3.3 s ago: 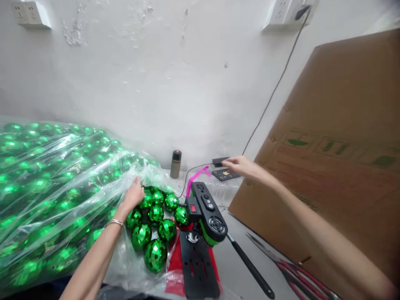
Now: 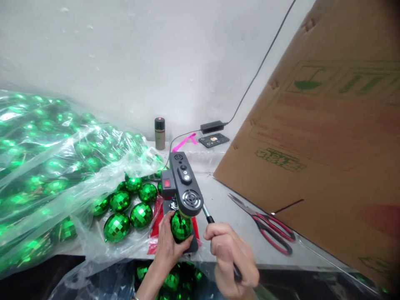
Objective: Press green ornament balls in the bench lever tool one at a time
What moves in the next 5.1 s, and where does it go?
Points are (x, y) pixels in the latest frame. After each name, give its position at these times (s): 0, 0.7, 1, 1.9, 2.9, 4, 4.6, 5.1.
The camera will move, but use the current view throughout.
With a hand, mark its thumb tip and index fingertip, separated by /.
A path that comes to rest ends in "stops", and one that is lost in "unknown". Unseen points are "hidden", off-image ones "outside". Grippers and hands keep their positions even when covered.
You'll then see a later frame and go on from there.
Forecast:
green faceted ornament ball: (141, 216) (141, 216) (141, 216) (141, 216) (141, 216) (166, 226) (173, 224) (182, 225)
black lever handle of bench press tool: (224, 250) (224, 252) (224, 252) (223, 252) (224, 248) (228, 240) (227, 243) (229, 239)
left hand: (186, 234)/(173, 212) (185, 233)/(173, 213) (185, 233)/(173, 213) (186, 233)/(174, 213) (172, 269)/(164, 253) (161, 220)/(162, 214) (173, 224)/(163, 211) (184, 232)/(172, 211)
right hand: (220, 242)/(209, 257) (216, 244)/(209, 261) (217, 244)/(209, 260) (218, 242)/(207, 257) (221, 234)/(210, 261) (221, 222)/(213, 249) (219, 227)/(213, 252) (220, 223)/(213, 247)

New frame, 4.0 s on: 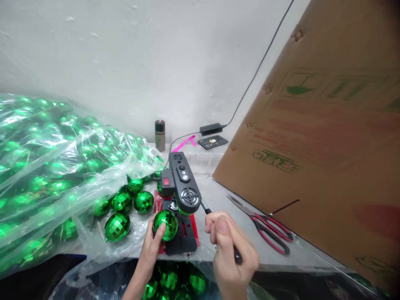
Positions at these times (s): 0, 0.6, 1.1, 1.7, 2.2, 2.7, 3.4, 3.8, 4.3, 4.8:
green faceted ornament ball: (165, 225) (171, 224) (180, 225) (179, 227) (180, 225) (181, 226) (181, 225) stops
black lever handle of bench press tool: (223, 236) (222, 238) (224, 235) (223, 235) (224, 236) (220, 246) stops
left hand: (161, 220)/(161, 215) (172, 225)/(163, 212) (183, 232)/(171, 211) (183, 236)/(171, 213) (183, 232)/(173, 211) stops
right hand: (217, 219)/(209, 245) (215, 224)/(209, 247) (216, 220)/(209, 243) (218, 218)/(210, 243) (218, 222)/(209, 246) (217, 236)/(208, 257) (218, 237)/(207, 259) stops

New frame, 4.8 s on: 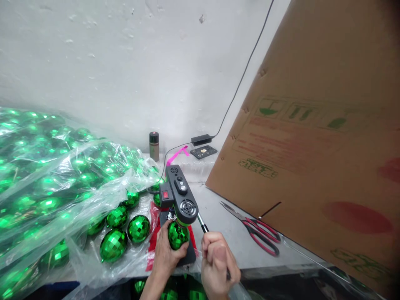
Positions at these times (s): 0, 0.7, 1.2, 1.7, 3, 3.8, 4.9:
green faceted ornament ball: (139, 229) (139, 229) (140, 228) (151, 228) (170, 237) (177, 236) (179, 238)
black lever handle of bench press tool: (216, 253) (219, 238) (216, 245) (217, 246) (219, 242) (222, 244) (218, 253)
left hand: (182, 241)/(171, 221) (180, 244)/(167, 222) (147, 238)/(138, 223) (150, 224)/(144, 212) (174, 241)/(160, 224) (182, 242)/(169, 222) (183, 245)/(172, 223)
right hand: (217, 246)/(206, 265) (217, 223)/(209, 250) (217, 230)/(208, 258) (215, 233)/(207, 258) (213, 226)/(209, 251) (215, 230)/(210, 255) (216, 244)/(207, 266)

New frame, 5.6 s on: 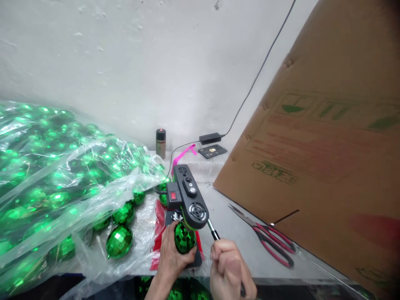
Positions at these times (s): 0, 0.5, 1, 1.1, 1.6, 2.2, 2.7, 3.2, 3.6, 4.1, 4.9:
green faceted ornament ball: (184, 238) (188, 233) (185, 235) (181, 245) hidden hidden hidden hidden hidden hidden hidden
green faceted ornament ball: (119, 242) (119, 242) (119, 242) (119, 242) (119, 242) (119, 242) (141, 237) (169, 231) (182, 238) stops
black lever handle of bench press tool: (228, 263) (231, 254) (233, 245) (234, 251) (231, 257) (231, 258) (231, 256) (233, 257) (234, 259) (232, 260) (229, 263)
left hand: (187, 245)/(177, 222) (192, 250)/(180, 221) (190, 252)/(177, 222) (187, 260)/(172, 229) outside/(168, 286) (138, 268)/(142, 268) (143, 231)/(134, 221) (170, 232)/(157, 223) (183, 246)/(171, 225) (189, 251)/(175, 225) (188, 251)/(176, 226)

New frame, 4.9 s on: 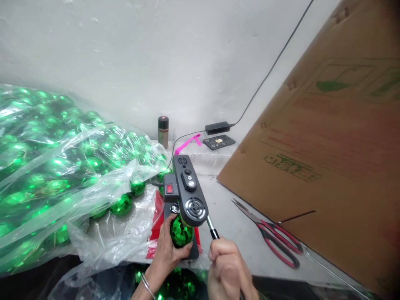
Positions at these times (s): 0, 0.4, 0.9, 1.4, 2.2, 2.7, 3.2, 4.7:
green faceted ornament ball: (182, 232) (181, 231) (182, 231) (181, 231) (175, 253) hidden hidden hidden
green faceted ornament ball: (121, 204) (121, 204) (121, 204) (121, 204) (121, 204) (120, 210) (147, 225) (181, 231)
black lever handle of bench press tool: (227, 266) (227, 266) (227, 267) (223, 266) (234, 260) (226, 257) (233, 257) (229, 265)
left hand: (186, 241)/(175, 216) (186, 242)/(175, 217) (186, 240)/(174, 216) (186, 240)/(174, 215) (182, 260)/(167, 235) (130, 209)/(127, 199) (142, 220)/(142, 211) (186, 242)/(175, 216)
right hand: (224, 255)/(212, 279) (227, 254)/(212, 277) (225, 253)/(213, 277) (222, 256)/(209, 278) (230, 239)/(217, 271) (221, 239)/(214, 271) (233, 236)/(221, 275) (230, 250)/(218, 283)

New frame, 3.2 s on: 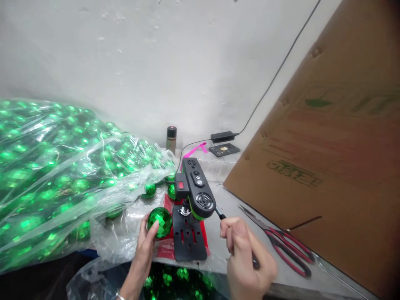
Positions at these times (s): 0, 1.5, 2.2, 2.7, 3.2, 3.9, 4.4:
green faceted ornament ball: (159, 223) (191, 232) stops
black lever handle of bench press tool: (239, 241) (236, 253) (236, 254) (235, 255) (236, 256) (234, 255) (231, 257)
left hand: (154, 219)/(153, 212) (194, 246)/(183, 220) (194, 246)/(182, 220) (194, 245)/(183, 220) stops
right hand: (239, 223)/(229, 258) (237, 239)/(227, 269) (235, 244)/(222, 268) (234, 246)/(221, 266) (237, 245)/(222, 266) (236, 245)/(223, 268) (231, 247)/(219, 264)

